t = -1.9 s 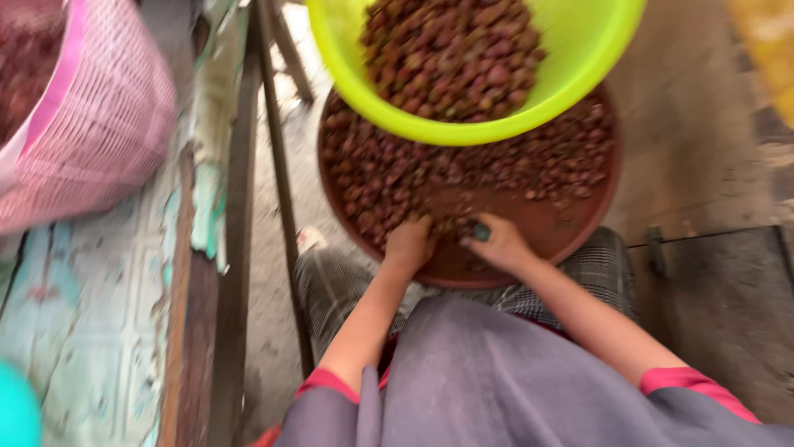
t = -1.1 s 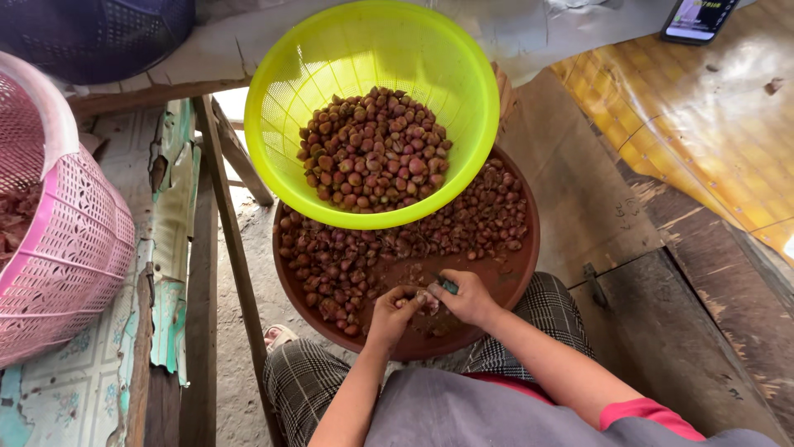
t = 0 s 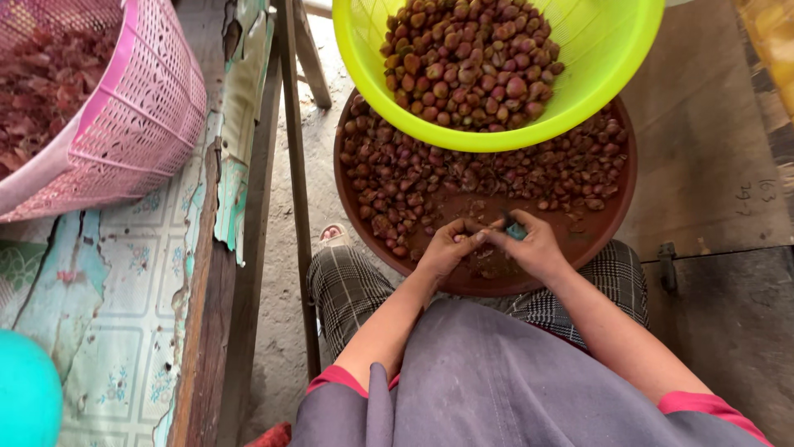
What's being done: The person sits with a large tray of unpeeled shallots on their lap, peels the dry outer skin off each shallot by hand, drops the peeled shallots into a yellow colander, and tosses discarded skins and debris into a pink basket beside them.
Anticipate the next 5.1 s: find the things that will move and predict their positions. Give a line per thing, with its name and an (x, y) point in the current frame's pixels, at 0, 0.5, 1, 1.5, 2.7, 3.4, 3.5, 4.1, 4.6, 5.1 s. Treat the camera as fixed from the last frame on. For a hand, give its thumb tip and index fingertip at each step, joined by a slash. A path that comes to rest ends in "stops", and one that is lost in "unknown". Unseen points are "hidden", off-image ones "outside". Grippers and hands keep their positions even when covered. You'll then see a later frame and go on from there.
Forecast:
small knife with teal handle: (515, 230) (464, 224) (448, 229) (450, 242) (460, 253) (466, 250) (466, 252) (443, 261) (445, 258) (448, 248)
small red shallot: (483, 235) (451, 224) (436, 231) (434, 240) (436, 98) hidden hidden hidden hidden hidden
left hand: (483, 233)/(486, 228) (448, 224)/(448, 222) (436, 231)/(435, 229) (437, 241)/(432, 239) (456, 165)/(418, 81) (375, 250)/(378, 237) (373, 251)/(376, 236) (371, 255)/(377, 241) (421, 255)/(420, 249) (415, 251)/(416, 242)
right hand: (494, 235)/(496, 226) (463, 232)/(460, 214) (447, 230)/(446, 222) (445, 225)/(442, 224) (457, 233)/(450, 224) (452, 251)/(455, 239) (450, 252)/(453, 240) (425, 266)/(431, 247) (427, 263)/(431, 250) (434, 250)/(432, 239)

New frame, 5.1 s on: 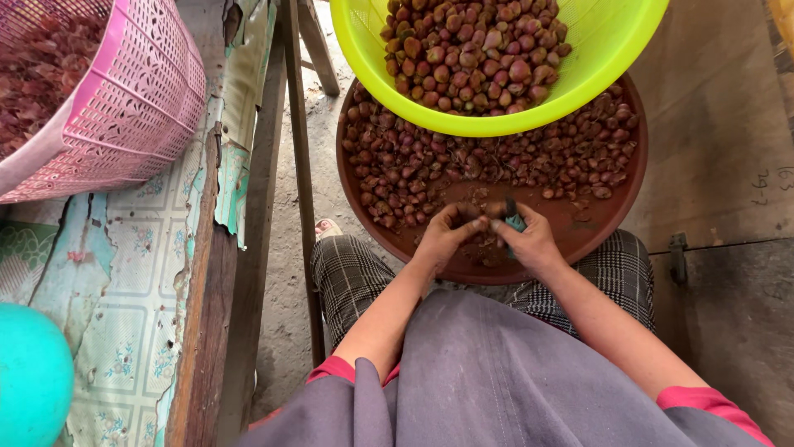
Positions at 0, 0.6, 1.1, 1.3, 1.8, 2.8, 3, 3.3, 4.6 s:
small knife with teal handle: (514, 220) (491, 222) (493, 223) (500, 240) (491, 244) (488, 233) (495, 247) (499, 248) (488, 231)
small red shallot: (484, 223) (477, 217) (479, 223) (469, 216) (469, 219) (469, 224) (470, 227) (467, 226) (471, 237)
left hand: (477, 222)/(476, 213) (469, 217)/(470, 211) (475, 226)/(474, 217) (468, 219)/(466, 209) (464, 221)/(463, 211) (465, 231)/(464, 217) (466, 230)/(465, 216) (465, 230)/(462, 217) (458, 231)/(460, 226)
right hand: (497, 222)/(494, 210) (487, 227)/(480, 212) (492, 220)/(488, 215) (497, 224)/(491, 207) (490, 232)/(481, 215) stops

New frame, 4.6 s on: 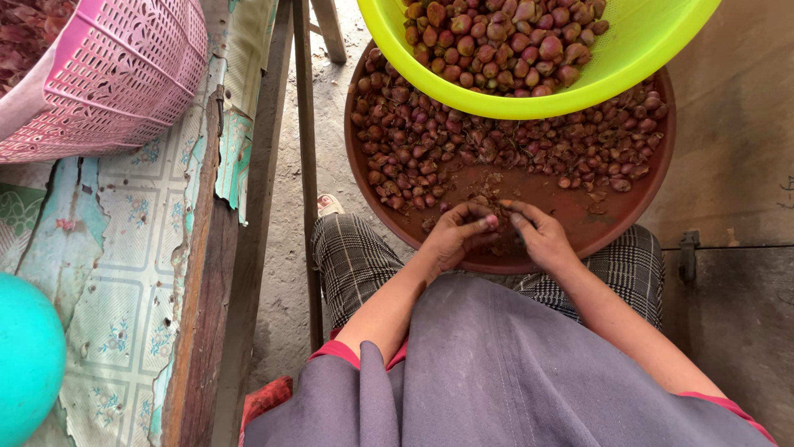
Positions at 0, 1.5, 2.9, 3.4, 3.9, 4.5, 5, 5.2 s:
small knife with teal handle: (510, 216) (507, 222) (523, 215) (521, 225) (546, 203) (488, 226) (508, 221) (502, 223)
small red shallot: (493, 221) (487, 220) (492, 224) (488, 223) (508, 95) hidden hidden hidden
left hand: (478, 215)/(481, 209) (488, 225)/(484, 217) (491, 223)/(488, 217) (483, 221)/(485, 221) (530, 109)/(521, 90) (436, 233)/(441, 221) (476, 224)/(474, 213) (477, 222)/(474, 210)
right hand: (514, 217)/(504, 204) (501, 224)/(497, 213) (503, 216)/(506, 211) (502, 228)/(505, 208) (523, 206)/(519, 189) (472, 232)/(477, 208) (490, 221)/(490, 208) (498, 227)/(493, 205)

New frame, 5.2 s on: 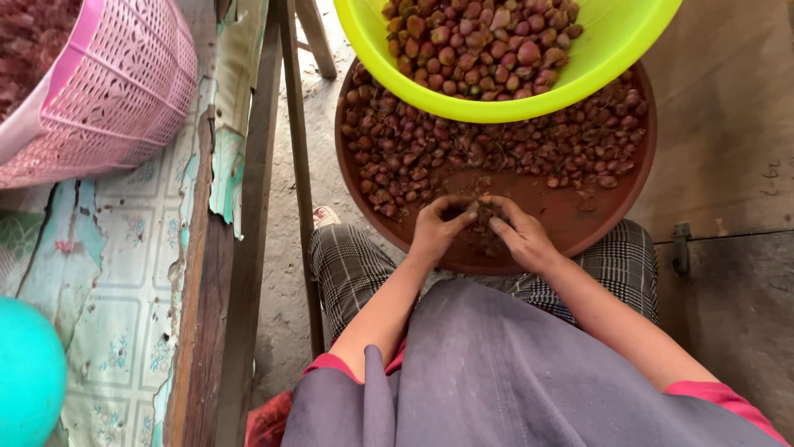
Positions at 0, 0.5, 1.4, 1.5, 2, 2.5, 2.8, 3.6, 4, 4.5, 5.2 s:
small knife with teal handle: (496, 215) (494, 222) (497, 222) (508, 217) (504, 218) (510, 211) (498, 225) (522, 202) (495, 198) (505, 199) (504, 202)
left hand: (472, 215)/(469, 204) (475, 222)/(468, 215) (454, 212)/(455, 208) (436, 203)/(437, 197) (443, 209)/(446, 196) (476, 217)/(476, 208) (473, 217)/(470, 203) (457, 204)/(458, 198) (454, 225)/(461, 208) (457, 199)/(463, 199) (474, 205)/(472, 201)
right hand: (493, 218)/(486, 198) (488, 223)/(483, 214) (494, 221)/(485, 207) (498, 217)/(491, 202) (489, 218)/(490, 208) (491, 211)/(489, 204) (492, 220)/(482, 207) (503, 205)/(504, 192) (489, 202)/(491, 184) (489, 203)/(484, 189) (488, 206)/(490, 182)

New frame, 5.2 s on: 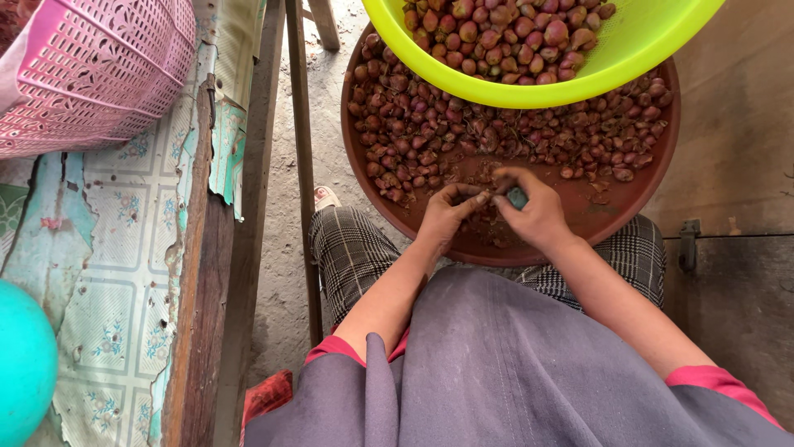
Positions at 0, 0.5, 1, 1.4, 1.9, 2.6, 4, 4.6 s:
small knife with teal handle: (515, 196) (503, 201) (512, 210) (529, 201) (540, 194) (557, 185) (539, 222) (524, 206)
small red shallot: (485, 195) (484, 195) (491, 205) (489, 201) (514, 170) hidden hidden hidden
left hand: (482, 197)/(480, 192) (481, 196)/(479, 191) (488, 204)/(487, 198) (486, 201)/(490, 200) (510, 174)/(511, 167) (398, 77)/(385, 52) (467, 202)/(477, 196) (499, 221)/(492, 199)
right hand: (498, 200)/(501, 175) (500, 205)/(497, 187) (496, 211)/(503, 191) (509, 201)/(513, 182) (523, 188)/(525, 166) (539, 184)/(537, 161) (535, 225)/(523, 205) (502, 212)/(503, 202)

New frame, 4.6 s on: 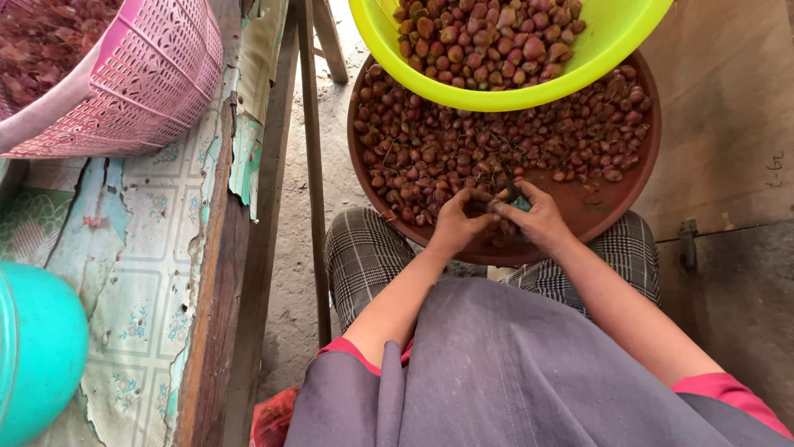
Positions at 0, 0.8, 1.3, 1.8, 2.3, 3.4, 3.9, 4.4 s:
small knife with teal handle: (519, 200) (498, 214) (502, 212) (512, 206) (539, 202) (506, 214) (510, 220) (525, 205)
small red shallot: (494, 209) (483, 209) (485, 207) (492, 200) (516, 201) (488, 205) (497, 209) (500, 202)
left hand: (496, 215)/(489, 196) (481, 208)/(474, 203) (487, 212)/(480, 207) (490, 200)/(489, 199) (509, 201)/(513, 197) (479, 206)/(478, 199) (493, 210)/(492, 202) (498, 206)/(486, 196)
right hand: (498, 206)/(499, 198) (493, 218)/(491, 199) (497, 213)/(498, 201) (493, 205)/(500, 196) (523, 194)/(529, 199) (503, 214)/(503, 195) (508, 204)/(502, 195) (517, 203)/(513, 193)

